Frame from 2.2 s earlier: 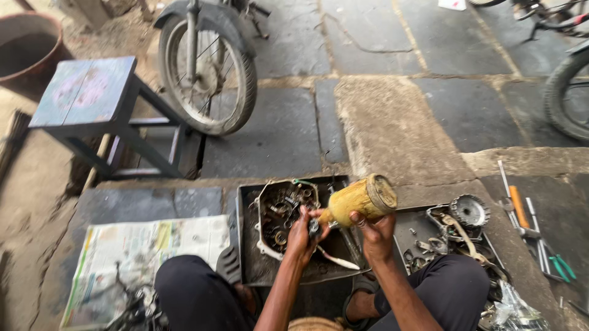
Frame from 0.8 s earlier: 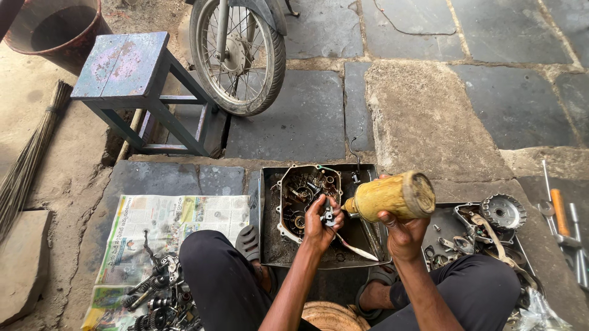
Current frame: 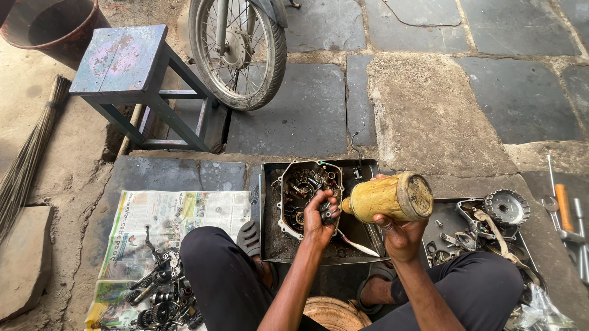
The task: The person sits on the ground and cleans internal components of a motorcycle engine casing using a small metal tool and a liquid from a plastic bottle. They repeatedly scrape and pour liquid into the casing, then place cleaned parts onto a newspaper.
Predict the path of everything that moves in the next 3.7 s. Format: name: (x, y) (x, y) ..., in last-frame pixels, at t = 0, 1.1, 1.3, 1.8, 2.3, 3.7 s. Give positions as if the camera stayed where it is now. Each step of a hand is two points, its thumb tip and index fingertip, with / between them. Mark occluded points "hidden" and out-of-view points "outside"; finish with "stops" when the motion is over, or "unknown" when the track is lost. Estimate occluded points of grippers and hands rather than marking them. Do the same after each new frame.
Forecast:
yellow plastic squeeze bottle: (387, 199) (380, 204) (381, 203) (380, 202) (385, 201) (406, 213)
left hand: (323, 195)/(331, 188) (316, 190)/(321, 204) (318, 194)/(329, 194) (316, 193)/(326, 195) (319, 190)/(323, 203) (312, 204)/(313, 212)
right hand: (375, 217)/(390, 181) (366, 222)/(380, 189) (365, 220)/(379, 188) (365, 220)/(379, 188) (373, 215)/(391, 184) (394, 203)/(404, 211)

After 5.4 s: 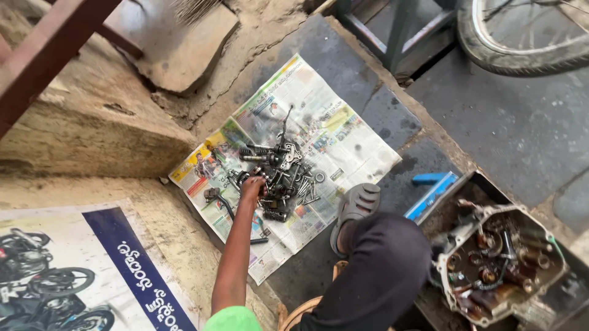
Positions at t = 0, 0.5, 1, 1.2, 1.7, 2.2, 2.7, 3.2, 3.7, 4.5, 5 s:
white and pink toothbrush: outside outside outside outside outside outside outside (457, 292) (489, 301) (503, 272) (473, 267)
bunch of thin metal bolts: hidden hidden hidden hidden hidden hidden hidden hidden hidden (470, 222) (454, 218)
left hand: (271, 171)/(268, 170) (269, 164)/(267, 157) (272, 134)/(268, 119) (334, 96)/(333, 80) (450, 217)/(447, 221) (451, 221)/(466, 227) (495, 199)/(492, 190) (506, 212)/(502, 212) (478, 210)/(479, 208) (475, 208)/(484, 222) (455, 192)/(468, 205)

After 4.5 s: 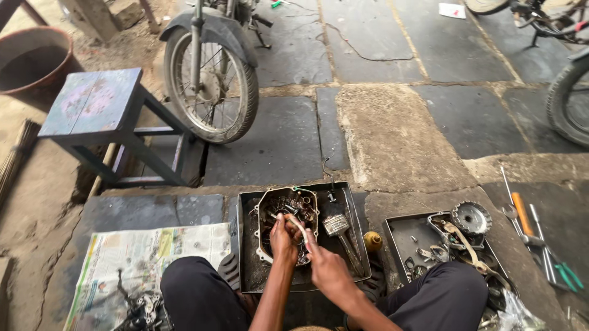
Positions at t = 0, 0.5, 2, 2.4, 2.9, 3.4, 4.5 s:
white and pink toothbrush: (302, 231) (294, 245) (305, 243) (305, 248) (310, 249) (303, 253) (326, 230)
bunch of thin metal bolts: (285, 223) (280, 230) (288, 224) (290, 221) (290, 214) (286, 223) (303, 227)
left hand: (278, 215)/(289, 216) (264, 218)/(277, 217) (279, 218)/(292, 219) (284, 214)/(295, 220) (284, 209)/(297, 226) (279, 212)/(291, 221) (298, 222)/(308, 212)
right hand: (317, 255)/(312, 229) (302, 270)/(295, 243) (325, 260)/(310, 237) (321, 268)/(308, 245) (332, 262)/(313, 244) (320, 268)/(304, 244) (332, 248)/(334, 229)

